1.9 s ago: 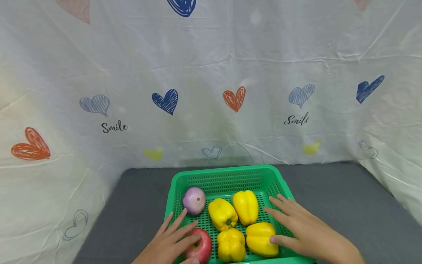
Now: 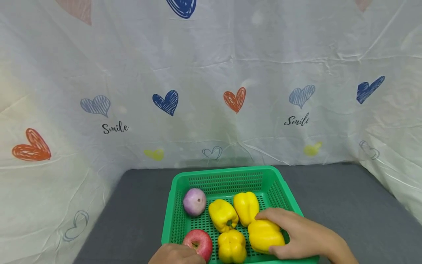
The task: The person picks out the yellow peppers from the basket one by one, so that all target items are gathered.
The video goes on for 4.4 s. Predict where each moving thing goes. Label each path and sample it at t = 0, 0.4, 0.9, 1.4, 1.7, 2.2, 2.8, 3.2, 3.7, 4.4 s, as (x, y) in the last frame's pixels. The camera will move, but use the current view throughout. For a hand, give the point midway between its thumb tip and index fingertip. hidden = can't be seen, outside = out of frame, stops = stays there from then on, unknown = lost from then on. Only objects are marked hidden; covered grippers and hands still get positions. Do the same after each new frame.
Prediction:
yellow bell pepper: (266, 237) (267, 227) (271, 223) (289, 216) (299, 210) (309, 201) (312, 195) (311, 192) (306, 192) (302, 193)
right hand: (260, 234) (261, 227) (265, 220) (284, 214) (295, 208) (304, 199) (306, 193) (301, 191) (295, 192) (292, 192)

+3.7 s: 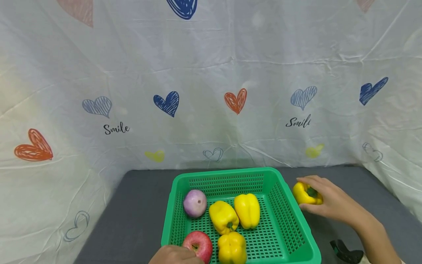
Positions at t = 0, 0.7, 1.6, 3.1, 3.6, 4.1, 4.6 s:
right hand: (297, 194) (294, 194) (293, 197) (236, 204) (221, 216) (215, 215) (214, 211)

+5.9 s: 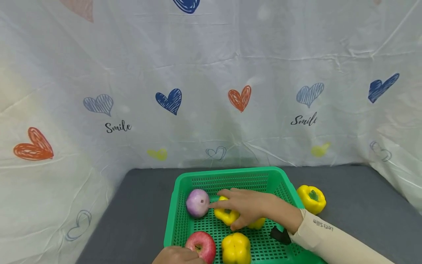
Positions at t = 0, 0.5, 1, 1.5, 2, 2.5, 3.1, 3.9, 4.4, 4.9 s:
yellow bell pepper: (228, 211) (229, 209) (230, 207) (234, 205) (242, 202) (254, 201) (271, 199) (296, 194) (316, 189) (336, 189)
right hand: (219, 219) (221, 213) (222, 212) (225, 210) (234, 204) (245, 204) (261, 202) (288, 194) (309, 190) (329, 188)

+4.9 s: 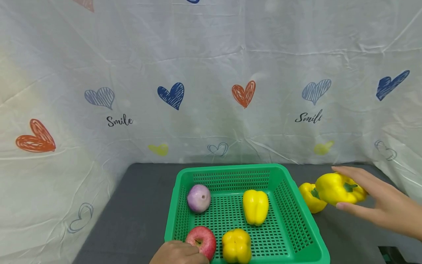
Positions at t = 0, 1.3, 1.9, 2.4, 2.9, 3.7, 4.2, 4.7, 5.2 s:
yellow bell pepper: (340, 189) (349, 203) (344, 204) stops
yellow bell pepper: (236, 246) (236, 246) (236, 246) (236, 246) (236, 246) (236, 246) (236, 246) (242, 245) (251, 239)
right hand: (333, 188) (339, 201) (334, 201) (336, 199) (332, 197) (265, 243) (242, 247) (244, 247) (251, 242)

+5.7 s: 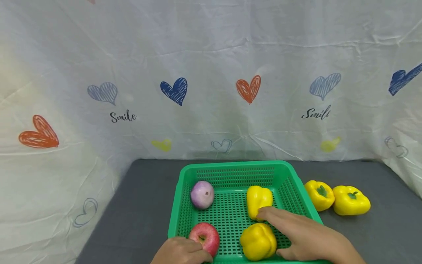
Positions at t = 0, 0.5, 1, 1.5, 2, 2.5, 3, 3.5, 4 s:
yellow bell pepper: (258, 241) (254, 243) (266, 234) (270, 237) (275, 239) (281, 232) (300, 221) (324, 219) (346, 227)
right hand: (264, 236) (255, 245) (264, 237) (264, 240) (266, 239) (273, 229) (283, 224) (304, 221) (328, 224)

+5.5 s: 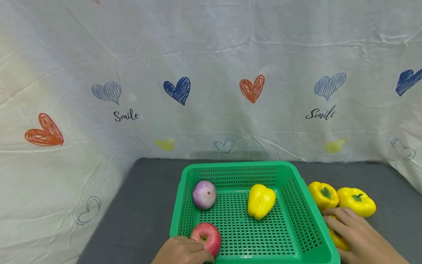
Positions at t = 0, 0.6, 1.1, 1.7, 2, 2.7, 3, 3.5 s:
right hand: (315, 236) (326, 237) (330, 230) (331, 228) (321, 214) (281, 197) (272, 193) (260, 192)

